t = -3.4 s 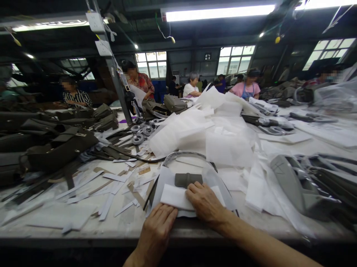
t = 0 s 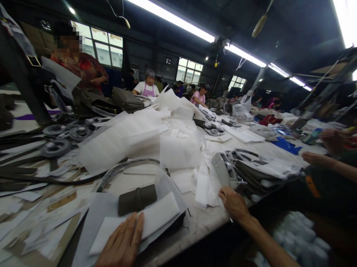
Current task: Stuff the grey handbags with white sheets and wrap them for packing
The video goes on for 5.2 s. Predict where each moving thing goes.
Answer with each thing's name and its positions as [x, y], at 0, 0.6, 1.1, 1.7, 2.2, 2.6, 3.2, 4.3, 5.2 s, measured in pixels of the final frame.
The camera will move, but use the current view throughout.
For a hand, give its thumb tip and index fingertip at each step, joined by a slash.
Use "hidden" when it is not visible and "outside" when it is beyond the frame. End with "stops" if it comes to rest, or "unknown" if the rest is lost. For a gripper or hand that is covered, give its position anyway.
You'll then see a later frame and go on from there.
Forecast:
grey handbag in thin white wrap: [136, 211] [135, 212] [136, 212] [136, 214] [136, 214] [137, 215] [135, 215] [132, 219] [128, 226]
folded white foam pad: [137, 223] [139, 224] [141, 222] [141, 221] [141, 221] [143, 222] [140, 226] [127, 217] [117, 228]
long translucent wrapping strip: [216, 182] [214, 196] [216, 198] [215, 202] [212, 249] [182, 232] [156, 217] [133, 237] [109, 260]
left hand: [124, 241]/[144, 218] [128, 240]/[144, 216] [126, 242]/[143, 216] [128, 241]/[145, 215] [130, 238]/[145, 215] [135, 236]/[145, 216] [137, 239]/[144, 216] [97, 261]/[126, 213] [91, 258]/[115, 227]
right hand: [222, 194]/[221, 197] [217, 194]/[219, 198] [228, 209]/[223, 206] [214, 220]/[209, 222] [214, 250]/[214, 254] unknown

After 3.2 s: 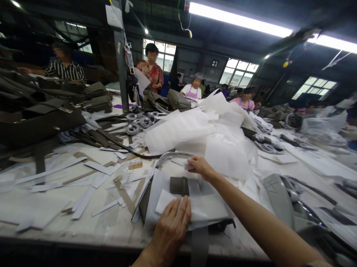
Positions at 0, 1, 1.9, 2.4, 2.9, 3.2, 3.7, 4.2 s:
grey handbag in thin white wrap: [183, 197] [182, 198] [183, 201] [174, 189] [180, 190] [186, 190] [188, 193] [185, 193]
folded white foam pad: [187, 207] [181, 194] [176, 198] [169, 196] [178, 189] [186, 192] [190, 199] [185, 200]
long translucent wrapping strip: [198, 208] [179, 213] [171, 218] [180, 193] [186, 179] [210, 235] [219, 262] [211, 261]
left hand: [184, 216]/[191, 201] [161, 214]/[182, 191] [159, 210]/[177, 197] [159, 211]/[168, 195] [163, 200]/[177, 185] [173, 203]/[190, 189] [179, 210]/[198, 199] [183, 215]/[199, 202]
right hand: [187, 158]/[188, 162] [198, 161]/[197, 160] [228, 241]/[235, 248] unknown

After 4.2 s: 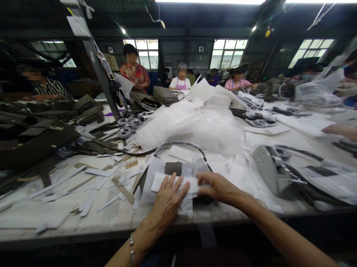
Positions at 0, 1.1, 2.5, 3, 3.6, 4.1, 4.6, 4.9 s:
folded white foam pad: [177, 185] [179, 187] [178, 186] [178, 183] [181, 180] [181, 179] [182, 185] [181, 186]
white foam tube: hidden hidden hidden hidden [220, 231] [196, 195] hidden hidden
left hand: [176, 198]/[189, 184] [187, 200]/[200, 188] [188, 199]/[203, 190] [185, 196]/[202, 190] [188, 190]/[201, 189] [194, 194]/[198, 192] [192, 201]/[201, 188] [187, 200]/[196, 186]
right hand: [200, 193]/[199, 188] [202, 182]/[202, 181] [244, 249]/[245, 257] outside [250, 221]/[246, 218] [188, 192]/[188, 196] [209, 216]/[204, 217] [215, 232]/[207, 225]

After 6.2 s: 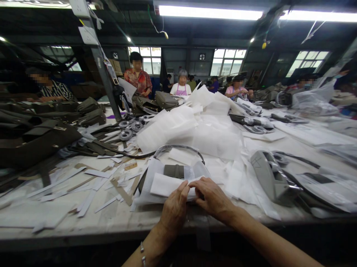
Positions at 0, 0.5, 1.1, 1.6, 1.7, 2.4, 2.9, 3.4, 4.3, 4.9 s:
long translucent wrapping strip: [202, 234] [202, 234] [202, 234] [208, 232] [202, 239] [202, 239] [204, 239] [201, 234] [194, 182] [194, 179]
left hand: [183, 198]/[189, 186] [187, 201]/[194, 192] [193, 200]/[197, 201] [193, 201]/[196, 202] [194, 202]/[196, 200] [192, 201]/[196, 201] [193, 201]/[196, 201] [191, 201]/[196, 203] [193, 202]/[198, 194] [194, 201]/[199, 195]
right hand: [197, 197]/[189, 191] [199, 200]/[195, 205] [205, 213]/[198, 210] [206, 237]/[198, 216] [203, 236]/[197, 208] [207, 203]/[204, 207] [211, 231]/[199, 226] [206, 225]/[198, 231] [193, 186]/[195, 187] [291, 170]/[294, 176]

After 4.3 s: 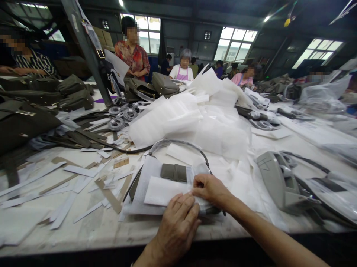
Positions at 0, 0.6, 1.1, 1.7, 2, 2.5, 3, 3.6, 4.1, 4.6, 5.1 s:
grey handbag in thin white wrap: [173, 184] [174, 184] [176, 185] [173, 186] [172, 186] [173, 185] [174, 185] [177, 183] [172, 188] [175, 188] [188, 191]
folded white foam pad: [175, 193] [176, 194] [177, 194] [178, 194] [178, 194] [180, 193] [180, 194] [181, 194] [180, 194] [174, 193] [198, 194]
long translucent wrapping strip: [197, 188] [201, 190] [203, 192] [196, 192] [192, 193] [191, 185] [194, 186] [198, 181] [189, 191] [198, 187] [214, 190]
left hand: [197, 217]/[203, 206] [199, 215]/[204, 207] [198, 215]/[204, 207] [198, 216]/[204, 208] [198, 216]/[203, 207] [198, 215]/[202, 205] [196, 215]/[203, 205] [197, 215]/[203, 205] [199, 215]/[200, 208] [135, 204]/[154, 189] [152, 213]/[167, 203]
right hand: [196, 191]/[197, 192] [317, 182]/[317, 188] [323, 193]/[324, 199] [233, 204]/[235, 210] [200, 199]/[197, 196] [191, 178]/[188, 172] [191, 173]/[191, 174] [199, 161]/[202, 159] [186, 176]/[183, 173] [183, 214]/[173, 188] [193, 210]/[182, 186]

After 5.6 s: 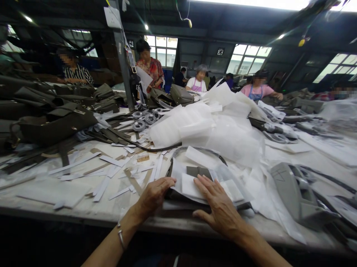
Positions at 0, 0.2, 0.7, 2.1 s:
left hand: [169, 185]/[176, 186] [167, 188]/[174, 187] [176, 203]/[187, 197] [171, 194]/[188, 187]
right hand: [197, 210]/[195, 180] [197, 206]/[190, 184] [191, 206]/[190, 186] [191, 194]/[188, 180]

